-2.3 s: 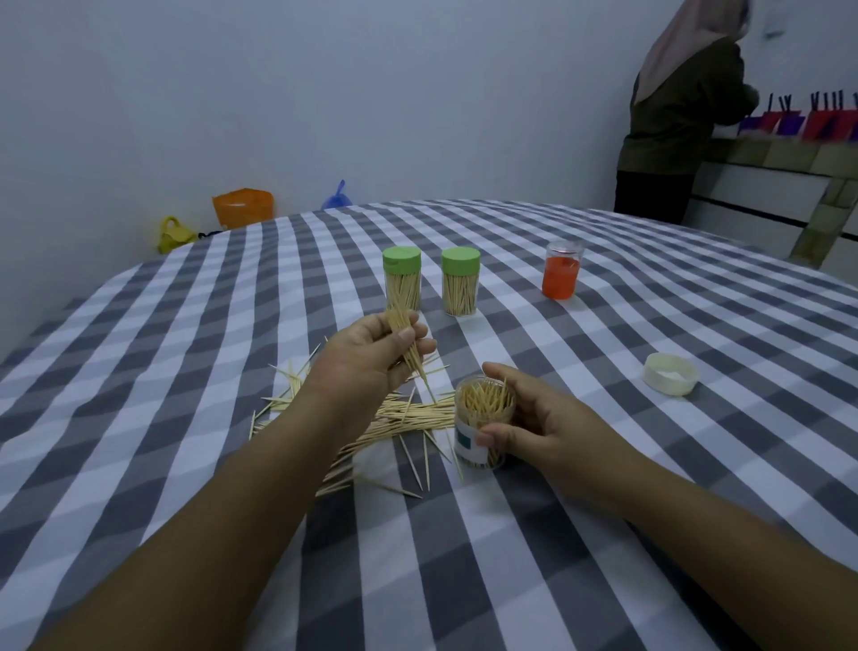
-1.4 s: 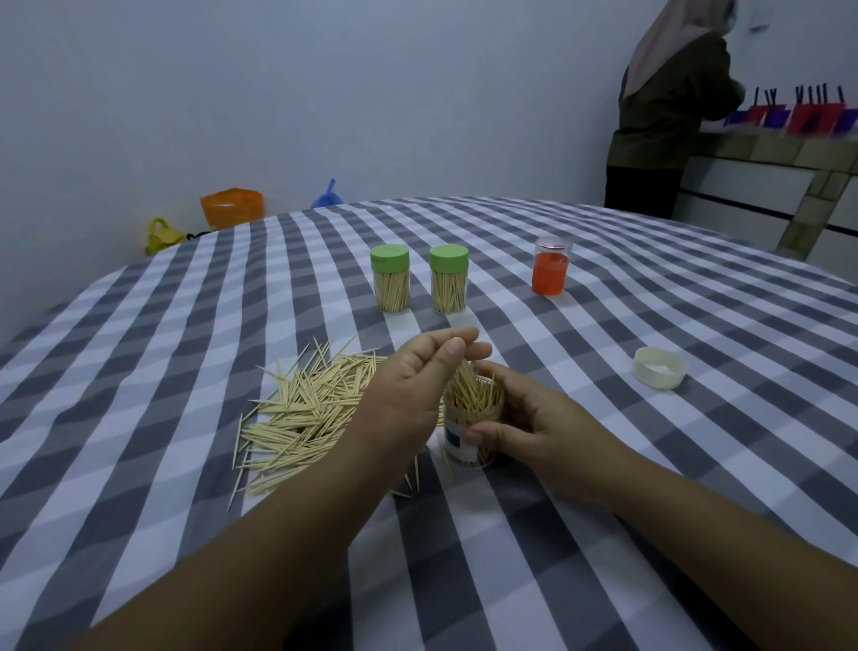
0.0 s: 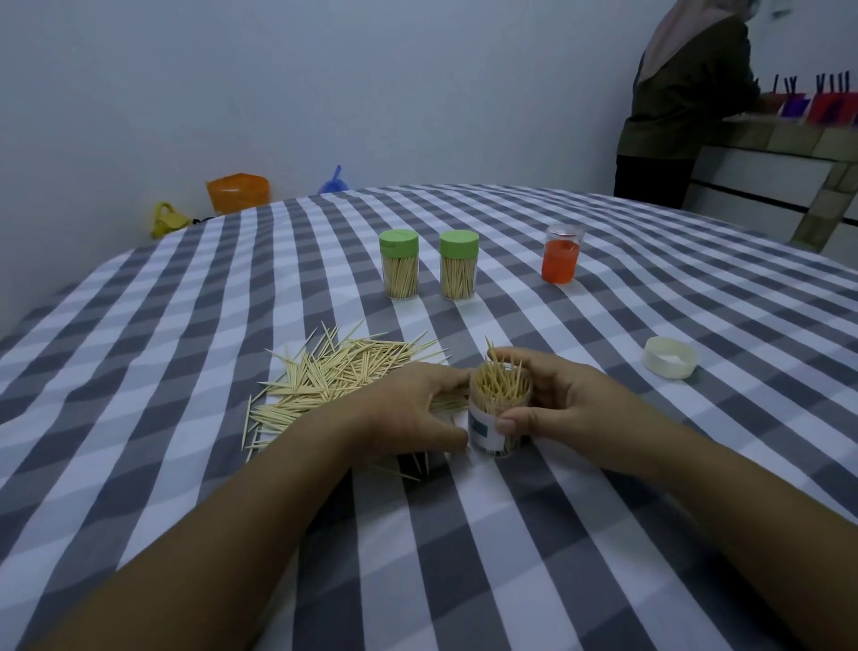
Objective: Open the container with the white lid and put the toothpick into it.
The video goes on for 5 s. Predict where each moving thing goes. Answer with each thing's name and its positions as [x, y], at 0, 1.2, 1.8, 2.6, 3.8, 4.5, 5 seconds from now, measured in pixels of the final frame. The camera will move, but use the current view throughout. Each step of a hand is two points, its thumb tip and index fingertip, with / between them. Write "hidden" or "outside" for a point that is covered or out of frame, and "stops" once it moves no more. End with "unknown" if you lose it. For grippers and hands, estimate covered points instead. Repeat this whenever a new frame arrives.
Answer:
small bunch of toothpicks: hidden [425, 355] [420, 312] [452, 338] hidden hidden hidden
left hand: [467, 435]/[502, 400] [425, 365]/[436, 363] [427, 306]/[429, 287] [455, 323]/[464, 325] [387, 379]/[404, 361] [379, 398]/[393, 371] [406, 394]/[419, 376]
right hand: [497, 424]/[483, 357] [499, 412]/[491, 355] [475, 415]/[470, 349] stops

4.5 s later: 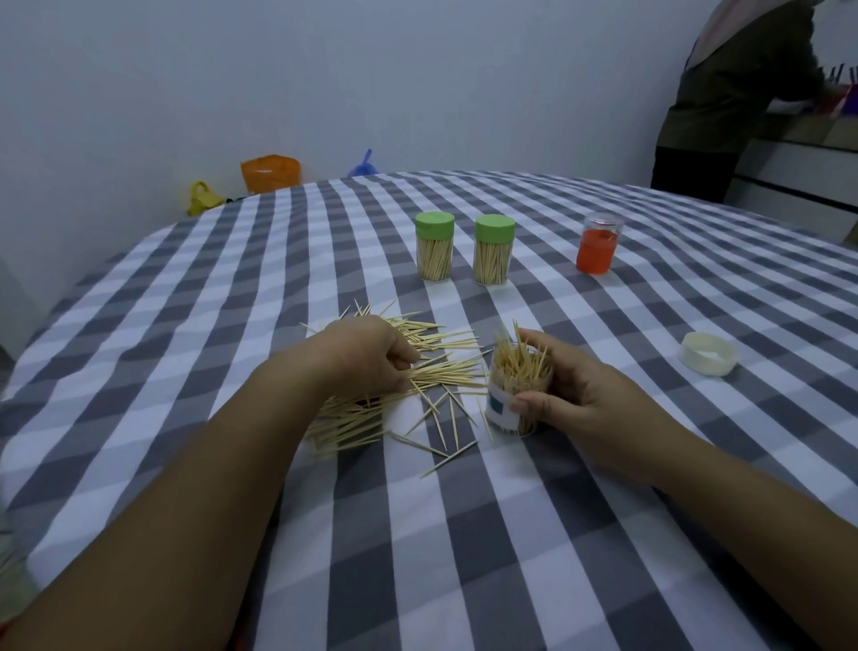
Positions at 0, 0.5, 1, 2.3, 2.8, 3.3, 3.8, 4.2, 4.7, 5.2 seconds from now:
open clear toothpick container with label: [517, 389] [517, 391] [517, 391] [516, 391] [518, 391] [519, 391] [518, 391] [523, 391] [536, 389] [533, 390]
small bunch of toothpicks: hidden hidden [452, 352] [477, 298] [506, 330] [527, 357] hidden hidden hidden hidden
left hand: [410, 376]/[424, 351] [436, 374]/[449, 357] [426, 354]/[437, 352] [478, 293]/[498, 284] [504, 310]/[531, 308] [548, 320]/[554, 340] [501, 301]/[506, 339] [457, 383]/[463, 341] [446, 359]/[461, 352] [442, 305]/[460, 298]
right hand: [511, 400]/[507, 327] [512, 400]/[506, 325] [505, 400]/[506, 326] [509, 399]/[506, 325] [509, 400]/[506, 323] [511, 400]/[504, 331] [509, 401]/[507, 325] [517, 402]/[513, 325] [533, 401]/[522, 325] [528, 397]/[523, 322]

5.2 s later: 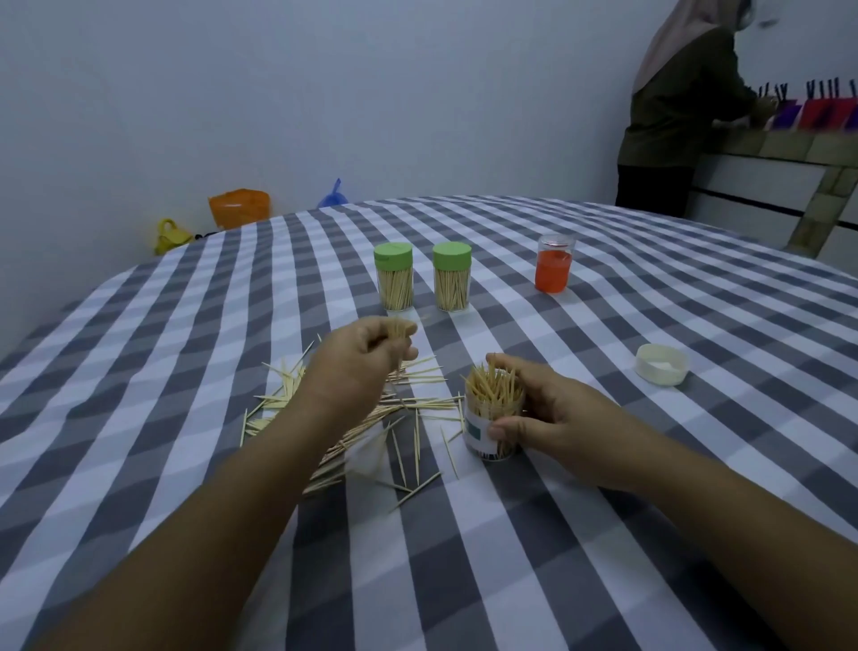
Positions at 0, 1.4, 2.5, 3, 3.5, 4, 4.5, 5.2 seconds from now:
small bunch of toothpicks: [398, 336] [479, 377] hidden hidden hidden hidden hidden hidden
small bunch of toothpicks: hidden hidden hidden hidden [418, 430] [413, 423] [414, 416] [395, 346]
left hand: [399, 338]/[415, 329] [467, 336]/[469, 319] [404, 410]/[425, 400] [411, 505]/[432, 405] [408, 428]/[426, 415] [399, 420]/[417, 406] [393, 408]/[385, 416] [406, 353]/[409, 338]

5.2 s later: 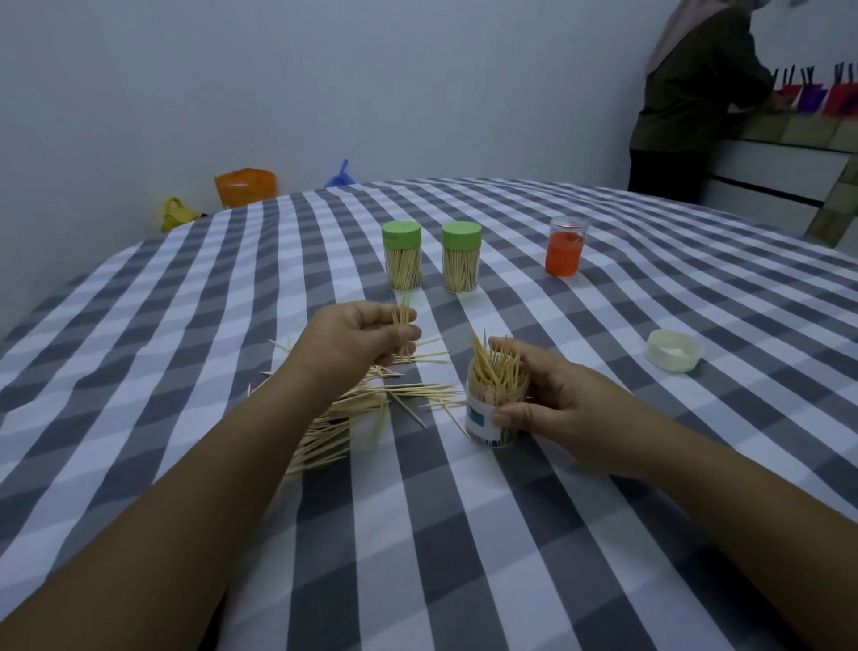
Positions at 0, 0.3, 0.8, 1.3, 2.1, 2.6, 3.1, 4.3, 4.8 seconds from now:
small bunch of toothpicks: [402, 323] [429, 297] [493, 361] hidden hidden hidden hidden hidden hidden
left hand: [413, 331]/[416, 316] [423, 286]/[435, 282] [489, 327]/[502, 323] [505, 391]/[503, 338] [508, 424]/[503, 358] [509, 423]/[495, 351] [503, 415]/[498, 346] [368, 351]/[404, 340] [372, 373]/[398, 352]
right hand: [489, 411]/[481, 331] [490, 409]/[479, 334] [488, 411]/[476, 338] [486, 406]/[473, 338] [497, 349]/[492, 306] [513, 341]/[509, 312] [503, 343]/[491, 339] [466, 413]/[470, 335] [468, 416]/[471, 332]

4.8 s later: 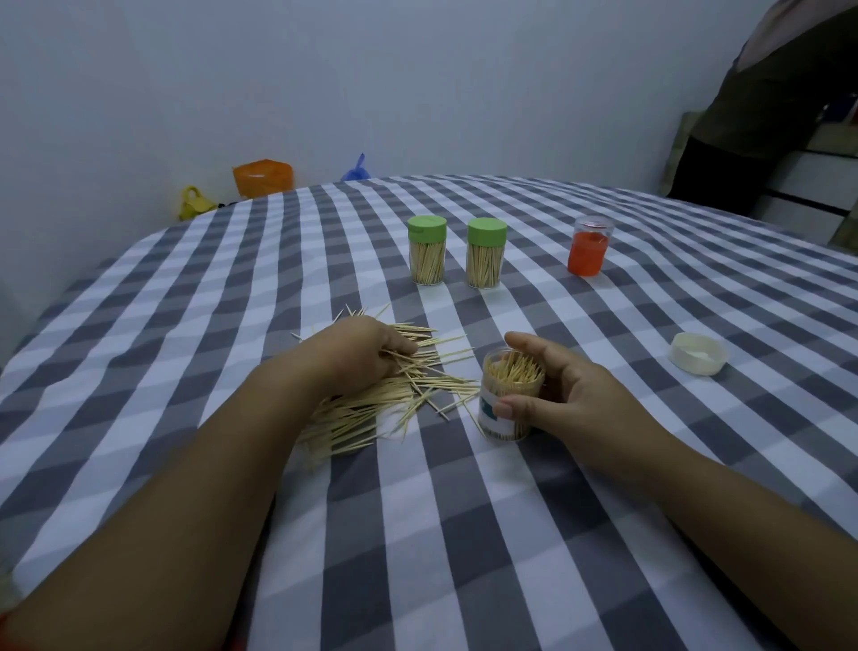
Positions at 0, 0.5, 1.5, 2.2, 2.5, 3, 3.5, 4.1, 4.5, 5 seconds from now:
small bunch of toothpicks: hidden hidden [438, 347] [489, 306] [501, 334] hidden hidden hidden hidden hidden
small bunch of toothpicks: hidden hidden hidden hidden hidden hidden hidden [436, 394] [432, 392] [442, 359]
left hand: [396, 364]/[422, 344] [396, 361]/[425, 339] [427, 344]/[439, 328] [494, 309]/[501, 287] [503, 313]/[510, 306] [505, 315]/[510, 316] [453, 356]/[456, 359] [439, 419]/[453, 364] [426, 407]/[453, 367] [440, 355]/[450, 338]
right hand: [497, 408]/[501, 326] [495, 405]/[499, 326] [494, 405]/[498, 326] [492, 407]/[498, 327] [494, 407]/[499, 328] [495, 406]/[497, 326] [514, 422]/[499, 343] [516, 419]/[497, 334] [507, 417]/[499, 333] [505, 415]/[499, 332]

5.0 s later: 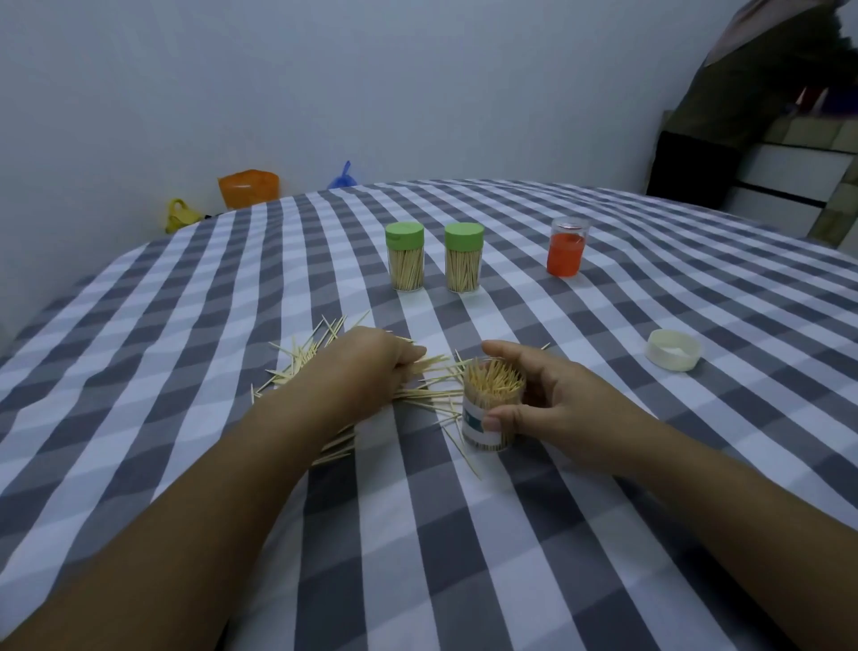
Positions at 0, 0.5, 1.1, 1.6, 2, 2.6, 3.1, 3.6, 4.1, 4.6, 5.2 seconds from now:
open clear toothpick container with label: [492, 404] [490, 404] [491, 405] [491, 405] [491, 403] [531, 397] [528, 397] [511, 398] [507, 400] stops
small bunch of toothpicks: [421, 365] [410, 311] [476, 328] [486, 365] hidden hidden hidden hidden hidden hidden hidden
small bunch of toothpicks: hidden hidden hidden hidden hidden hidden hidden [431, 396] [428, 397] [433, 396] [408, 316]
left hand: [417, 361]/[429, 344] [414, 307]/[427, 298] [482, 323]/[492, 315] [491, 324]/[497, 334] [491, 335]/[498, 343] [467, 455]/[481, 437] [461, 393]/[492, 353] [433, 407]/[453, 338] [417, 392]/[436, 370] [418, 382]/[435, 381] [411, 318]/[426, 308]
right hand: [480, 419]/[474, 336] [480, 420]/[472, 336] [477, 413]/[469, 340] [479, 413]/[473, 335] [477, 412]/[470, 336] [533, 421]/[510, 342] [523, 416]/[503, 336] [501, 409]/[488, 331] [495, 411]/[488, 333] stops

